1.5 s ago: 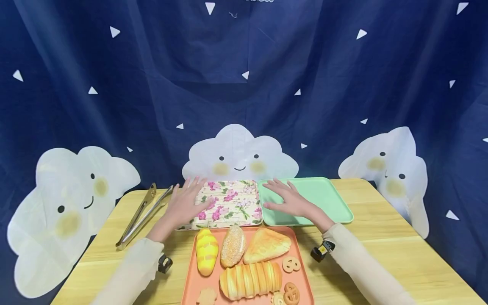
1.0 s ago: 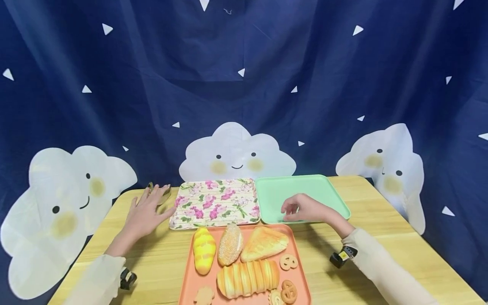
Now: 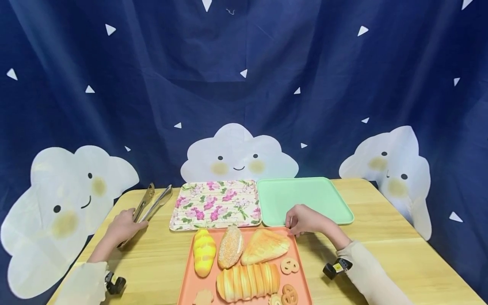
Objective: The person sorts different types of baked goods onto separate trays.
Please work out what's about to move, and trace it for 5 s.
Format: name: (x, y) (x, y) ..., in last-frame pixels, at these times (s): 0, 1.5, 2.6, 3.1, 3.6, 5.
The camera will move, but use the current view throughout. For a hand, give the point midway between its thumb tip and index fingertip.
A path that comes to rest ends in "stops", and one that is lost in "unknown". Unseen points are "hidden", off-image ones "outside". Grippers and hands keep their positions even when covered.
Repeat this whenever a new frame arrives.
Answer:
metal tongs: (146, 211) (224, 209) (246, 238) (245, 237) (248, 233) (176, 185)
triangular toasted bread: (264, 247) (264, 247) (264, 247) (264, 248) (269, 242) (199, 182)
left hand: (138, 219) (206, 212) (231, 238) (232, 239) (231, 233) (169, 189)

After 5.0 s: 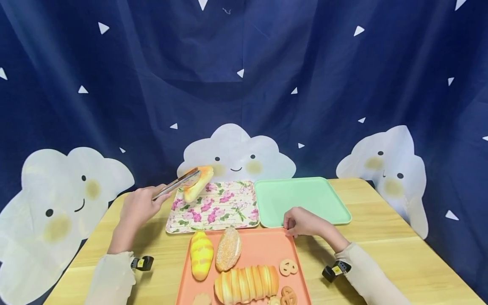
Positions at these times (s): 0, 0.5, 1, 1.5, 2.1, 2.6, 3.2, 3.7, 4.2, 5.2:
metal tongs: (173, 186) (165, 191) (167, 194) (166, 194) (165, 195) (163, 190) (191, 197) (197, 223) (204, 234) (210, 234)
triangular toasted bread: (196, 183) (189, 189) (190, 196) stops
left hand: (166, 191) (158, 198) (160, 200) (159, 200) (158, 200) (158, 196) (179, 204) (186, 228) (190, 238) (198, 238)

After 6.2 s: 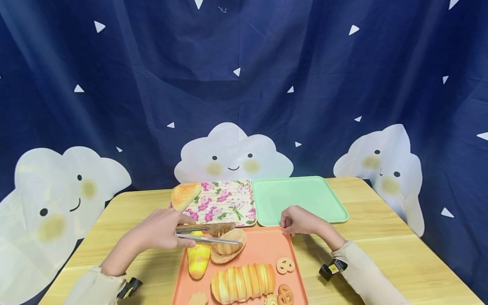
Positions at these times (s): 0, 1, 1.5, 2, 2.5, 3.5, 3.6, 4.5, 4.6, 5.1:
metal tongs: (207, 235) (210, 233) (201, 199) (192, 180) (192, 182) (192, 192) stops
oval seeded bread: (228, 247) (233, 240) (226, 198) (214, 173) (210, 175) (207, 188) stops
left hand: (194, 237) (198, 240) (191, 206) (182, 188) (182, 190) (184, 198) (184, 199) (185, 201) (184, 201) (182, 198)

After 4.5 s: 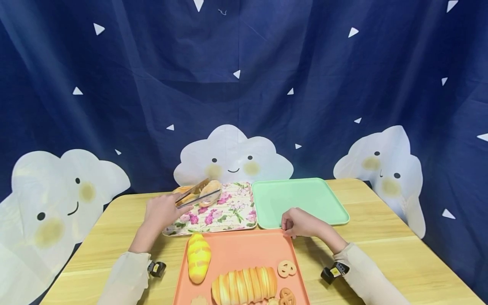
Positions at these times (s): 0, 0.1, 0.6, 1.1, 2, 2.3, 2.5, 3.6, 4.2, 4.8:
metal tongs: (194, 196) (194, 196) (191, 195) (196, 189) (213, 248) (207, 258) (208, 263) (210, 249) (202, 204) (208, 190)
long ridged bread loaf: (244, 286) (244, 286) (244, 286) (244, 286) (244, 286) (244, 286) (244, 286) (246, 260) (238, 203) (235, 189)
left hand: (185, 204) (184, 204) (182, 200) (187, 196) (198, 251) (191, 260) (192, 266) (189, 257) (188, 216) (190, 200)

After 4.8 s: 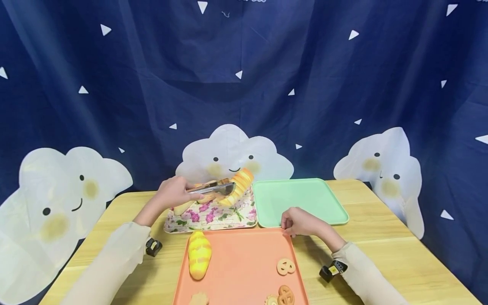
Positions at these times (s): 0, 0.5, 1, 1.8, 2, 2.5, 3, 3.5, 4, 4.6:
metal tongs: (210, 188) (215, 189) (217, 190) (201, 192) (192, 193) (170, 217) (180, 228) (187, 238) (195, 238) (191, 223)
yellow croissant roll: (199, 255) (199, 255) (199, 255) (199, 255) (199, 255) (199, 255) (207, 258) (213, 263) (224, 258) (224, 234)
left hand: (191, 198) (198, 198) (198, 199) (190, 198) (179, 200) (155, 219) (163, 228) (172, 235) (180, 240) (176, 226)

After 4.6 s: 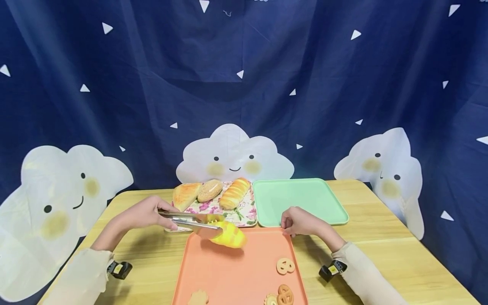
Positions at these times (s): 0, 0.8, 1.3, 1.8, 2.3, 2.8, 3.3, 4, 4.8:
metal tongs: (191, 222) (168, 201) (173, 204) (173, 206) (173, 208) (186, 213) (183, 253) (187, 269) (195, 259)
yellow croissant roll: (224, 233) (201, 205) (203, 208) stops
pale scalloped cookie: (198, 298) (198, 298) (198, 298) (198, 298) (198, 298) (198, 298) (198, 298) (198, 298) (215, 277)
left hand: (177, 225) (154, 206) (159, 209) (161, 212) (159, 214) (171, 217) (166, 252) (169, 267) (176, 260)

